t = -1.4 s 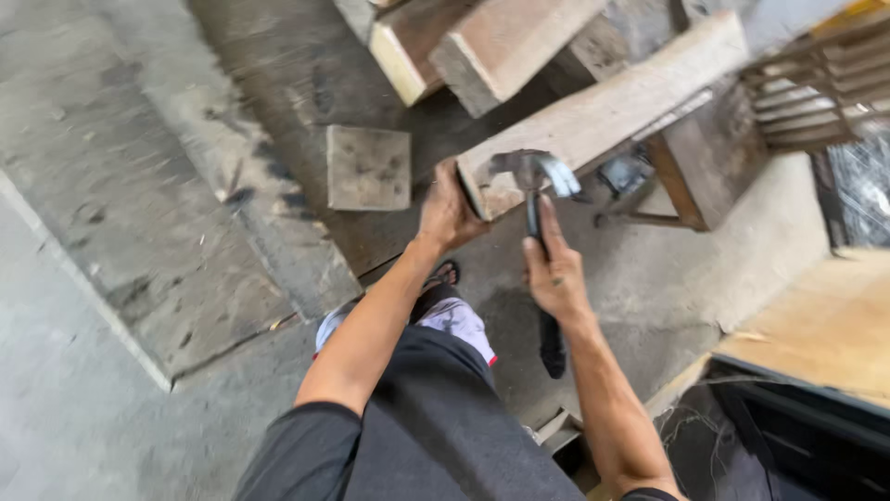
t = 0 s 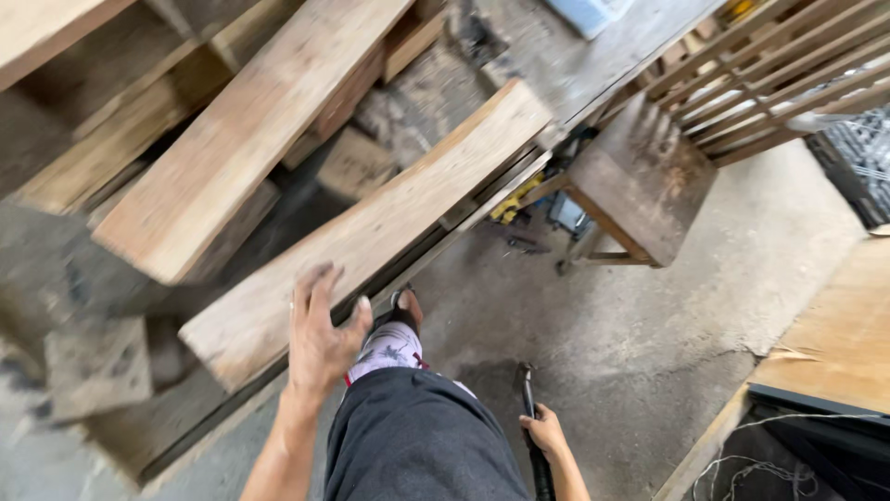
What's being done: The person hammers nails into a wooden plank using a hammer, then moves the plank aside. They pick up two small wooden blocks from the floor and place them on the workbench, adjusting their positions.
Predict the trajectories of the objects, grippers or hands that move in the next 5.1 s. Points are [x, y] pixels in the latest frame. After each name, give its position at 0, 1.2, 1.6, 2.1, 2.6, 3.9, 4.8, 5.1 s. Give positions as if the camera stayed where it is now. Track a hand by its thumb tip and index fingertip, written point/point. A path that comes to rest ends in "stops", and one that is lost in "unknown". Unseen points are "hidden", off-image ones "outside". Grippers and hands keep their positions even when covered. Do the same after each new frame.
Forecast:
claw hammer with black grip: [534, 431] [545, 95] stops
long curved wooden plank: [373, 237] [373, 255] [365, 256] [372, 272] [368, 275] [359, 259] [371, 263] [372, 265]
left hand: [364, 306]/[338, 268] [367, 224]/[345, 227] [397, 322]/[310, 260] [406, 301]/[345, 239] [409, 284]/[378, 231] [178, 412]/[150, 435] [187, 409]/[168, 416] [189, 414]/[169, 419]
right hand: [514, 410]/[517, 404] [499, 139]/[496, 123] [484, 222]/[424, 152] [512, 210]/[447, 166] [527, 208]/[464, 146] [500, 143]/[496, 120] [508, 144]/[508, 131] [513, 155]/[515, 147]

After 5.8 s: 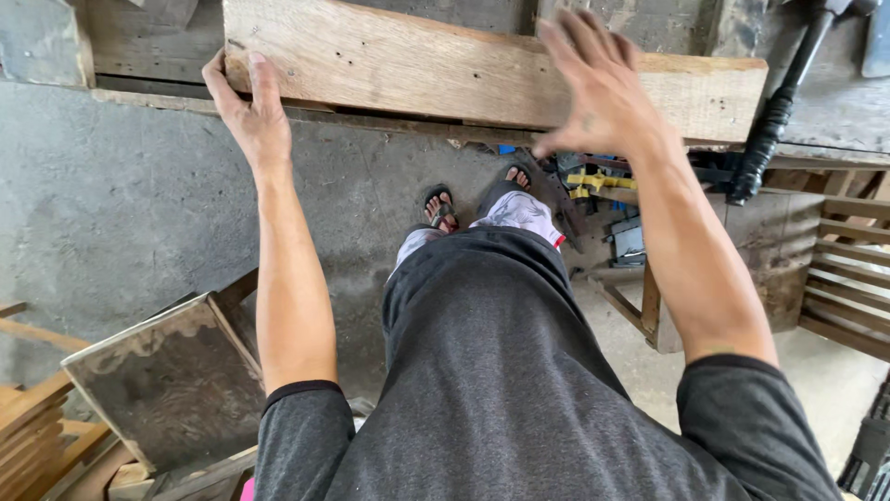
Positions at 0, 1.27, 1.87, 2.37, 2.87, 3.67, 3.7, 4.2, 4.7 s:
long curved wooden plank: [487, 77] [491, 73] [480, 73] [481, 80] [497, 92] [409, 90] [412, 92] [396, 92] [488, 79]
left hand: [256, 57]/[238, 50] [375, 132]/[350, 121] [541, 120]/[448, 96] [510, 123]/[438, 102] [492, 142]/[426, 113] [422, 75]/[423, 57] [415, 78]/[418, 61] [408, 75]/[406, 60] [548, 147]/[540, 146]
right hand: [546, 161]/[556, 22] [542, 125]/[532, 20] [531, 141]/[517, 15] [519, 117]/[508, 39] [507, 118]/[501, 43] [638, 69]/[648, 17] [674, 59]/[680, 18] outside outside

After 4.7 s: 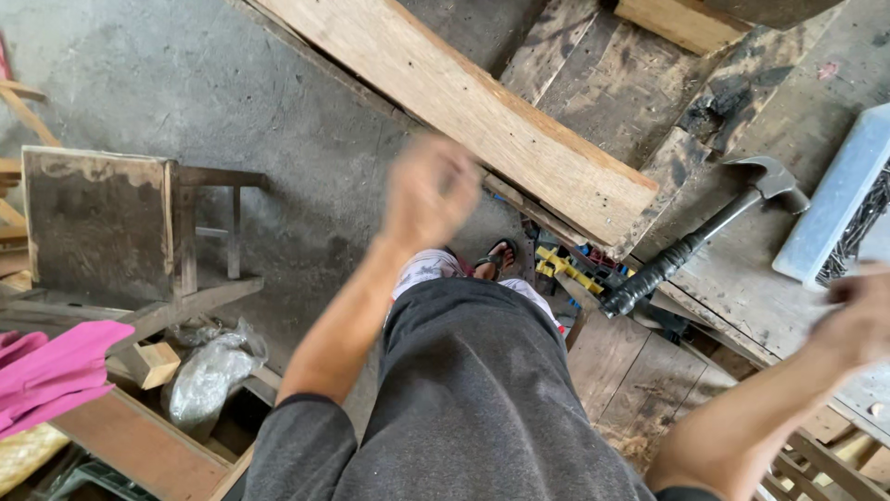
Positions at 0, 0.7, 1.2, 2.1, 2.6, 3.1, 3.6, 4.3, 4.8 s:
claw hammer with black grip: [712, 230] [714, 233] [711, 326] [469, 284] [479, 231] [491, 243] [480, 243] [472, 215] [498, 240]
thin metal nail: hidden [409, 185] [463, 32] hidden hidden [477, 86] [475, 108] [479, 121] [469, 111]
left hand: [470, 171]/[467, 169] [431, 187]/[427, 179] [494, 43]/[490, 34] [542, 72]/[550, 54] [550, 65]/[541, 76] [505, 112]/[506, 105] [504, 132]/[504, 128] [512, 146]/[512, 140] [508, 141]/[517, 129]
right hand: [877, 267]/[851, 263] [682, 243]/[739, 232] [696, 316]/[707, 320] [470, 300]/[486, 282] [487, 235]/[516, 221] [505, 250]/[506, 238] [484, 260]/[504, 243] [483, 247]/[522, 221] [504, 261]/[536, 239]

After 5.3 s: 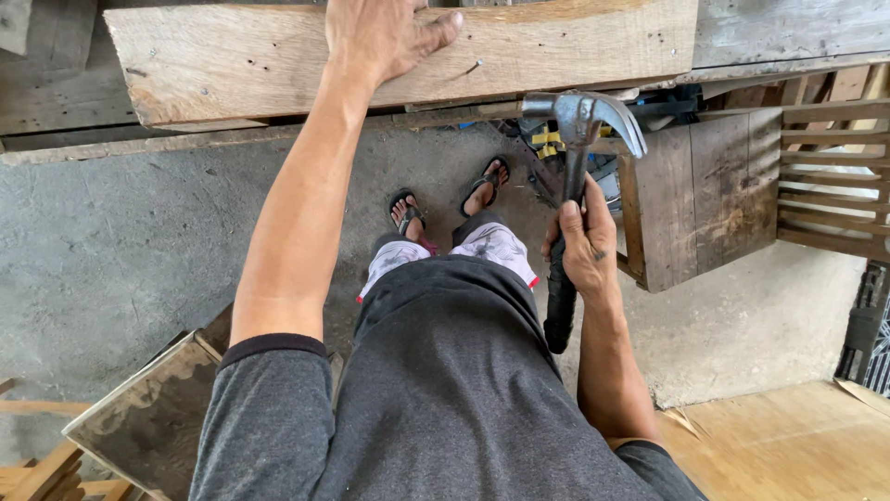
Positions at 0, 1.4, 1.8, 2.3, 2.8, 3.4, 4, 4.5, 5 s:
claw hammer with black grip: [573, 202] [555, 174] [623, 166] [753, 222] [728, 132] [766, 200] [517, 250] [534, 269] [557, 253]
left hand: [463, 26]/[423, 9] [456, 45]/[427, 44] [460, 28]/[429, 39] [462, 20]/[428, 48] [459, 6]/[430, 41] [451, 0]/[423, 35] [354, 16]/[337, 36] outside/[245, 11] [341, 4]/[315, 41]
right hand: [568, 201]/[572, 168] [551, 195]/[555, 159] [595, 200]/[606, 155] [658, 237]/[680, 174] [702, 182]/[702, 146] [784, 232]/[765, 171] [514, 273]/[523, 255] [533, 287]/[540, 261] [553, 270]/[557, 241]

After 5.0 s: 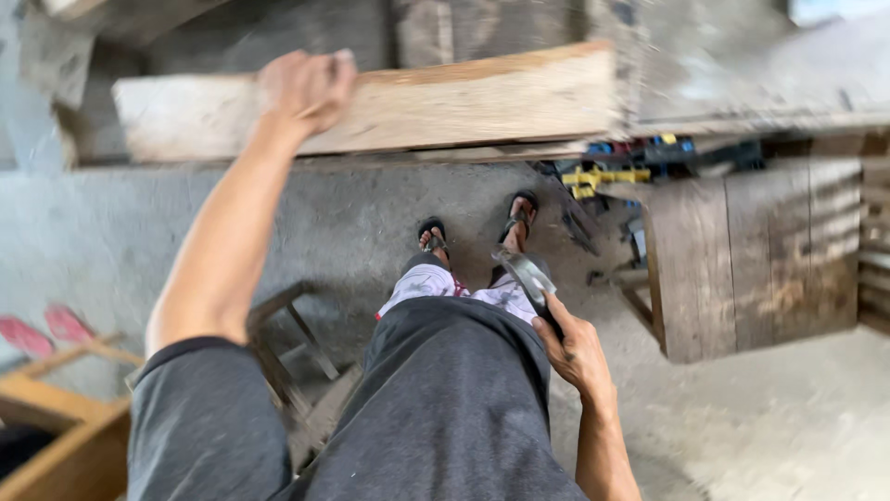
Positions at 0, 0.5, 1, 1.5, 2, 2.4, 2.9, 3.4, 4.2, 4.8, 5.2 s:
claw hammer with black grip: [542, 303] [572, 235] [508, 190] [584, 208] [563, 164] [527, 185] [500, 181] [555, 212] [604, 194] [658, 212] [532, 167]
left hand: [345, 61]/[328, 91] [403, 40]/[386, 88] [417, 40]/[397, 87] [424, 44]/[402, 88] [423, 35]/[408, 78] [426, 29]/[413, 73] [429, 41]/[412, 84] [425, 31]/[412, 74] [426, 43]/[420, 70] [432, 21]/[429, 66] [437, 21]/[429, 64]
right hand: [535, 321]/[545, 291] [552, 273]/[555, 243] [498, 212]/[517, 169] [543, 256]/[546, 209] [565, 222]/[563, 190] [518, 191]/[533, 152] [514, 193]/[522, 165] [528, 227]/[538, 208] [595, 241]/[589, 223] [553, 246]/[558, 207] [519, 172]/[543, 168]

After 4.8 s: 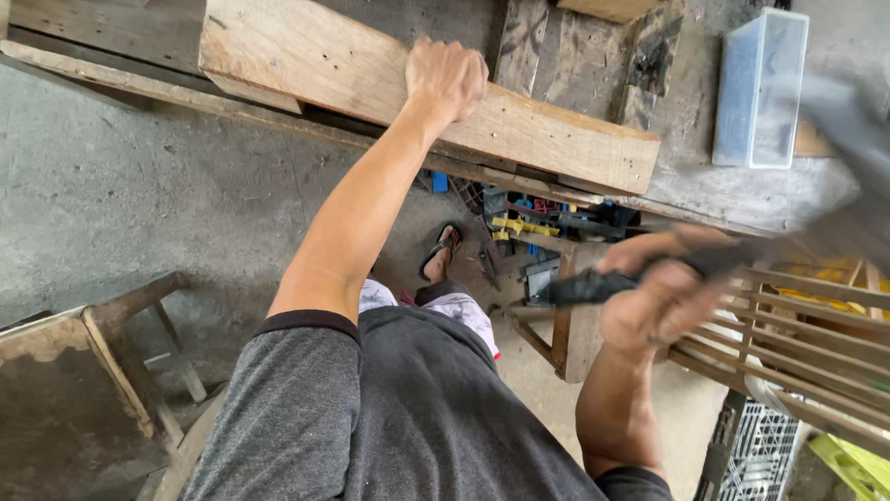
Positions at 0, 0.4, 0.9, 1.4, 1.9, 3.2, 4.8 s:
claw hammer with black grip: [737, 253] [541, 204] [756, 274] [498, 249] [490, 231] [546, 295] [696, 156]
long curved wooden plank: [431, 100] [431, 100] [431, 100] [472, 104] [478, 106] [474, 103] [469, 100]
left hand: [477, 58]/[463, 93] [485, 61]/[466, 92] [423, 27]/[390, 65] [432, 26]/[403, 59] [480, 63]/[449, 81] [471, 74]/[448, 82] [605, 237]/[613, 216]
right hand: [645, 265]/[641, 239] [531, 206]/[548, 207] [680, 269]/[675, 245] [489, 262]/[500, 253] [466, 242]/[471, 217] [537, 301]/[545, 277] [673, 210]/[671, 204]

